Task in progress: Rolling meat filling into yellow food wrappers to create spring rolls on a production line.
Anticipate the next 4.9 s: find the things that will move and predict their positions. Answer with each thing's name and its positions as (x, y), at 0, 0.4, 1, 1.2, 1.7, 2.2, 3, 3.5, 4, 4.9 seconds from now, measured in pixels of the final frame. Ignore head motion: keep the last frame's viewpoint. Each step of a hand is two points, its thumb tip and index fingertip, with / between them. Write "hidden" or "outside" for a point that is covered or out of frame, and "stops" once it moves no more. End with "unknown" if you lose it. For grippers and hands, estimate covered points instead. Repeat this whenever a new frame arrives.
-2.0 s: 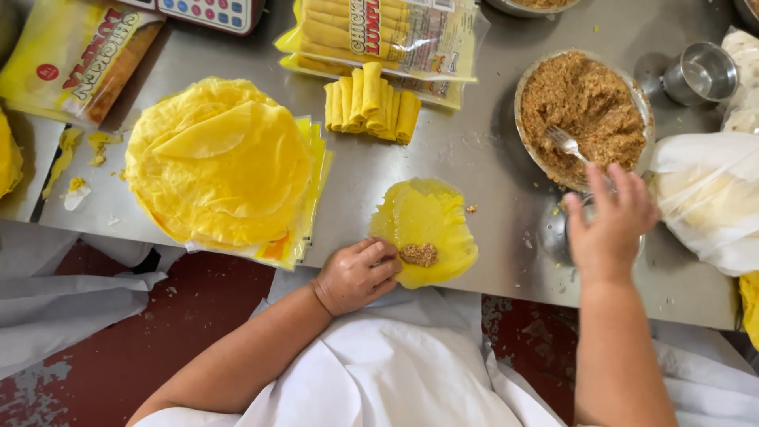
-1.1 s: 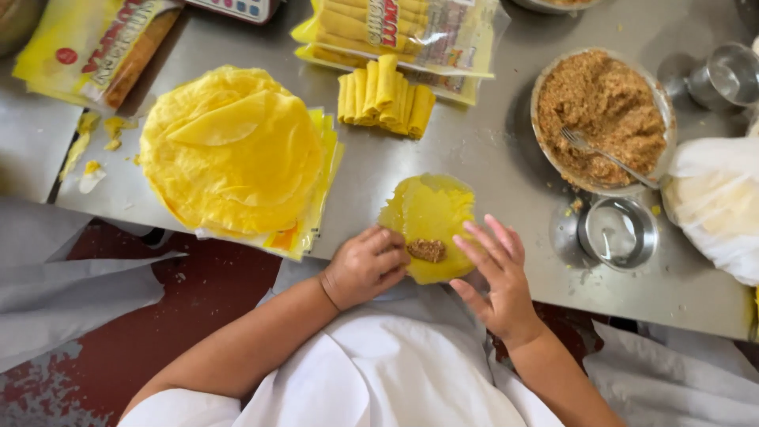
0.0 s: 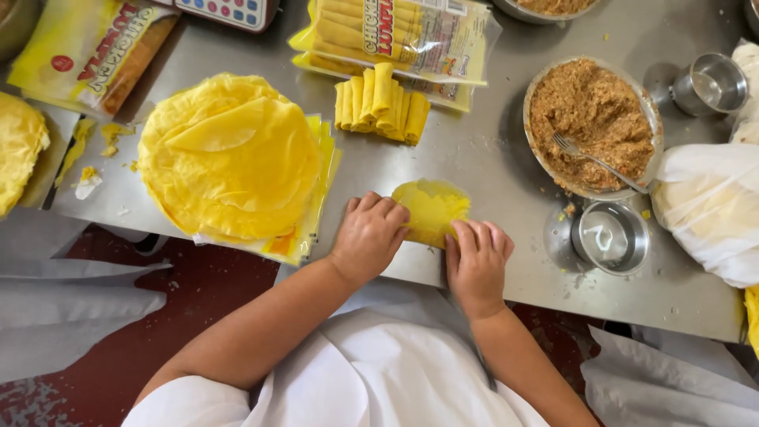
yellow spring roll wrapper: (431, 217) (432, 214) (434, 209) (434, 212) (435, 202) (438, 198) (436, 185) (436, 173) hidden hidden
left hand: (407, 231)/(403, 222) (402, 228)/(411, 227) (423, 236)/(428, 230) (425, 237)/(428, 227) (429, 221)/(426, 205) (425, 205)/(430, 183) (422, 185)/(423, 177) (429, 177)/(431, 160) (440, 94)/(419, 79) (216, 105)/(216, 106)
right hand: (448, 233)/(452, 222) (461, 246)/(450, 235) (438, 260)/(426, 241) (434, 248)/(436, 230) (443, 232)/(439, 217) (449, 211)/(445, 191) (447, 193)/(450, 177) (433, 190)/(447, 164) (435, 197)/(446, 176) (435, 193)/(442, 183)

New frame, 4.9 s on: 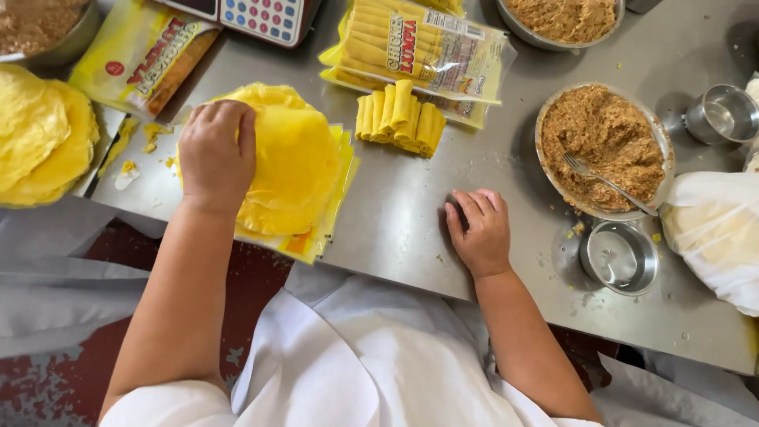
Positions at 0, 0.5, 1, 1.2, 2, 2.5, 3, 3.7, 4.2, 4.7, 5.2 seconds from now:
metal fork: (610, 184) (610, 184) (610, 184) (610, 184) (610, 184) (599, 183) (645, 184) (635, 193) (485, 270) (499, 265) (618, 173)
yellow spring roll wrapper: (263, 136) (436, 265) (462, 247) (459, 246) (458, 244) (457, 242) (459, 242) (461, 243) (459, 243) (459, 241) (470, 232)
left hand: (250, 114)/(250, 115) (433, 207)/(447, 217) (451, 252)/(459, 244) (448, 276)/(446, 240) (431, 301)/(446, 270) (450, 292)/(460, 265) (433, 272)/(439, 272) (435, 273)/(440, 273) (431, 275)/(430, 274) (434, 278)/(433, 274) (459, 228)/(454, 222)
right hand: (447, 205)/(454, 195) (478, 247)/(472, 209) (591, 256)/(608, 243) (596, 254)/(604, 246) (583, 204)/(596, 191) (600, 192)/(613, 193) (677, 205)/(659, 191) (649, 204)/(645, 197) (505, 280)/(498, 274) (521, 273)/(514, 271) (535, 234)/(536, 224)

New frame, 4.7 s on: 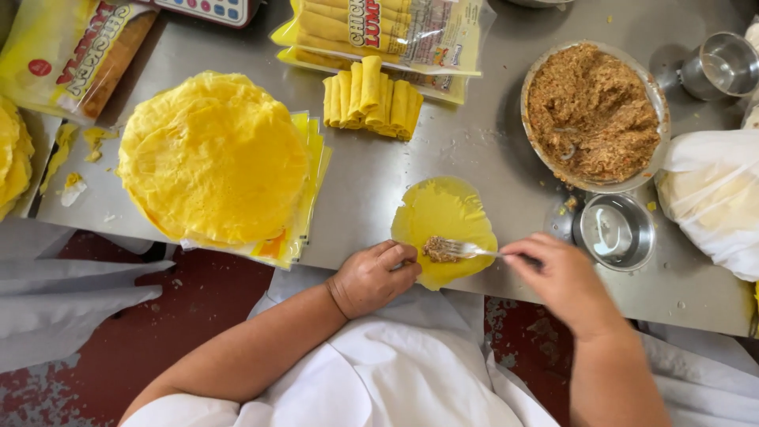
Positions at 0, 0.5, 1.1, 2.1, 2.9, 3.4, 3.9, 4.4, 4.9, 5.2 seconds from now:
metal fork: (486, 253) (609, 142) stops
yellow spring roll wrapper: (442, 231) (454, 218) (443, 216) (446, 209) (449, 198) (449, 192) (449, 182) (444, 187) (428, 168) hidden
left hand: (418, 273)/(418, 268) (443, 214)/(437, 208) (426, 248)/(426, 228) (432, 230)/(433, 222) (443, 210)/(439, 189) (446, 212)/(440, 175) (440, 175)/(440, 175) (430, 181)/(434, 177) (431, 151)/(428, 134) (410, 67)/(389, 64)
right hand: (510, 259)/(502, 257) (522, 215)/(523, 204) (455, 250)/(456, 236) (450, 255)/(445, 250) (452, 233)/(451, 218) (471, 206)/(463, 188) (473, 180)/(470, 174) (462, 196)/(459, 183) (432, 208)/(445, 181) (438, 203)/(446, 187)

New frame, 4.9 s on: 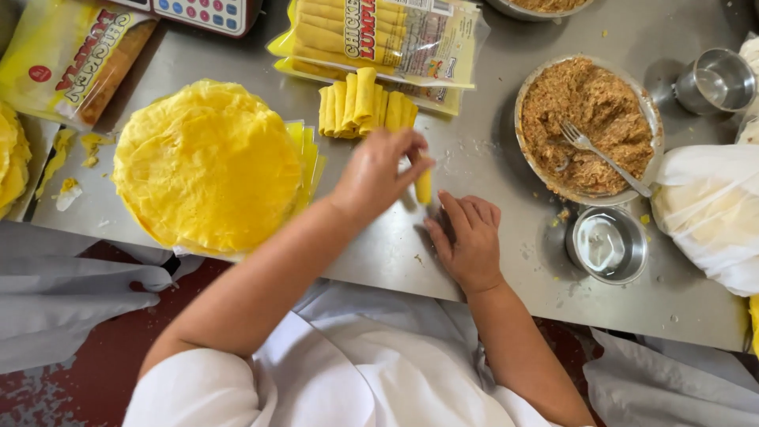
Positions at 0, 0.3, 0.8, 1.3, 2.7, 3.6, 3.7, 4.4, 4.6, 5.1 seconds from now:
metal fork: (606, 158) (606, 158) (606, 158) (606, 158) (606, 158) (606, 158) (606, 158) (607, 148) (603, 171) (580, 167)
left hand: (426, 164)/(423, 148) (408, 81)/(387, 77) (221, 144)/(209, 115) (261, 195)/(257, 193) (370, 266)/(397, 266) (410, 283)/(394, 218) (411, 290)/(398, 222) (394, 285)/(407, 270) stops
right hand: (426, 221)/(440, 194) (432, 216)/(441, 200) (432, 215)/(438, 202) (432, 215)/(437, 201) (458, 300)/(451, 271) (400, 237)/(420, 186) (448, 215)/(466, 174) (600, 165)/(604, 153) (612, 178)/(607, 175) (580, 169)/(573, 170)

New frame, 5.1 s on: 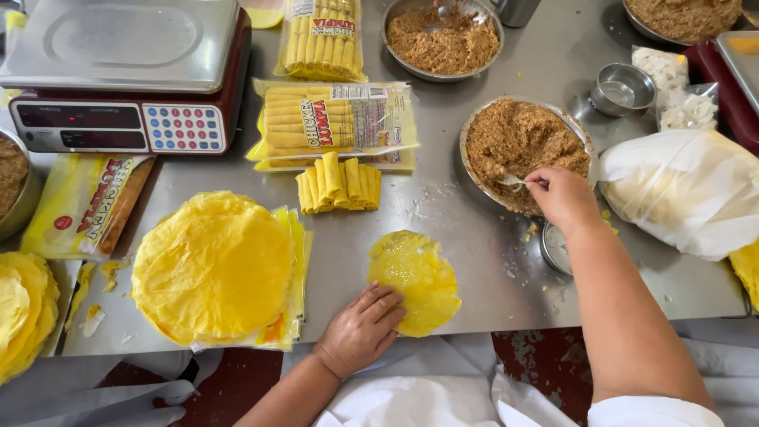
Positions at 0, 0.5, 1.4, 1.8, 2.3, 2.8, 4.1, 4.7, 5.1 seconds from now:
metal fork: (529, 183) (496, 235) (522, 234) (539, 190) stops
yellow spring roll wrapper: (414, 282) (411, 279) (410, 282) (417, 264) (408, 266) (404, 260) (412, 258) (413, 249) (411, 245)
left hand: (396, 325)/(404, 311) (389, 312)/(393, 314) (395, 324)/(396, 322) (406, 271)/(400, 264) (402, 303)/(402, 287) (392, 275)/(386, 272) (404, 286)/(408, 272) (407, 268)/(404, 246) (399, 242)/(399, 238)
right hand: (530, 184)/(526, 186) (509, 252)/(501, 238) (525, 247)/(517, 238) (479, 237)/(477, 227) (421, 302)/(420, 285) (426, 267)/(426, 253) (420, 290)/(412, 270) (421, 275)/(417, 263) (429, 256)/(421, 244)

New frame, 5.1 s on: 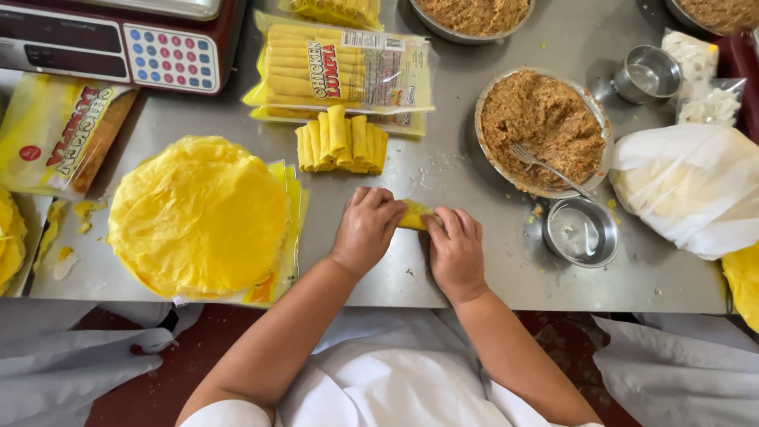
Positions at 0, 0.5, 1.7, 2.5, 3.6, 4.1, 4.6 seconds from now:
yellow spring roll wrapper: (414, 216) (416, 205) (356, 137) hidden hidden hidden hidden
yellow spring roll wrapper: hidden hidden hidden hidden (165, 186) (392, 248) (419, 241)
left hand: (402, 212)/(402, 208) (402, 198)/(400, 196) (372, 141)/(360, 124) (281, 275)/(264, 235) (101, 182)/(104, 186) (385, 199)/(409, 182) (361, 221)/(384, 221)
right hand: (431, 229)/(425, 217) (433, 204)/(430, 201) (403, 241)/(405, 217) (401, 237)/(407, 221) (401, 234)/(407, 224) (491, 218)/(414, 224) (436, 303)/(428, 278)

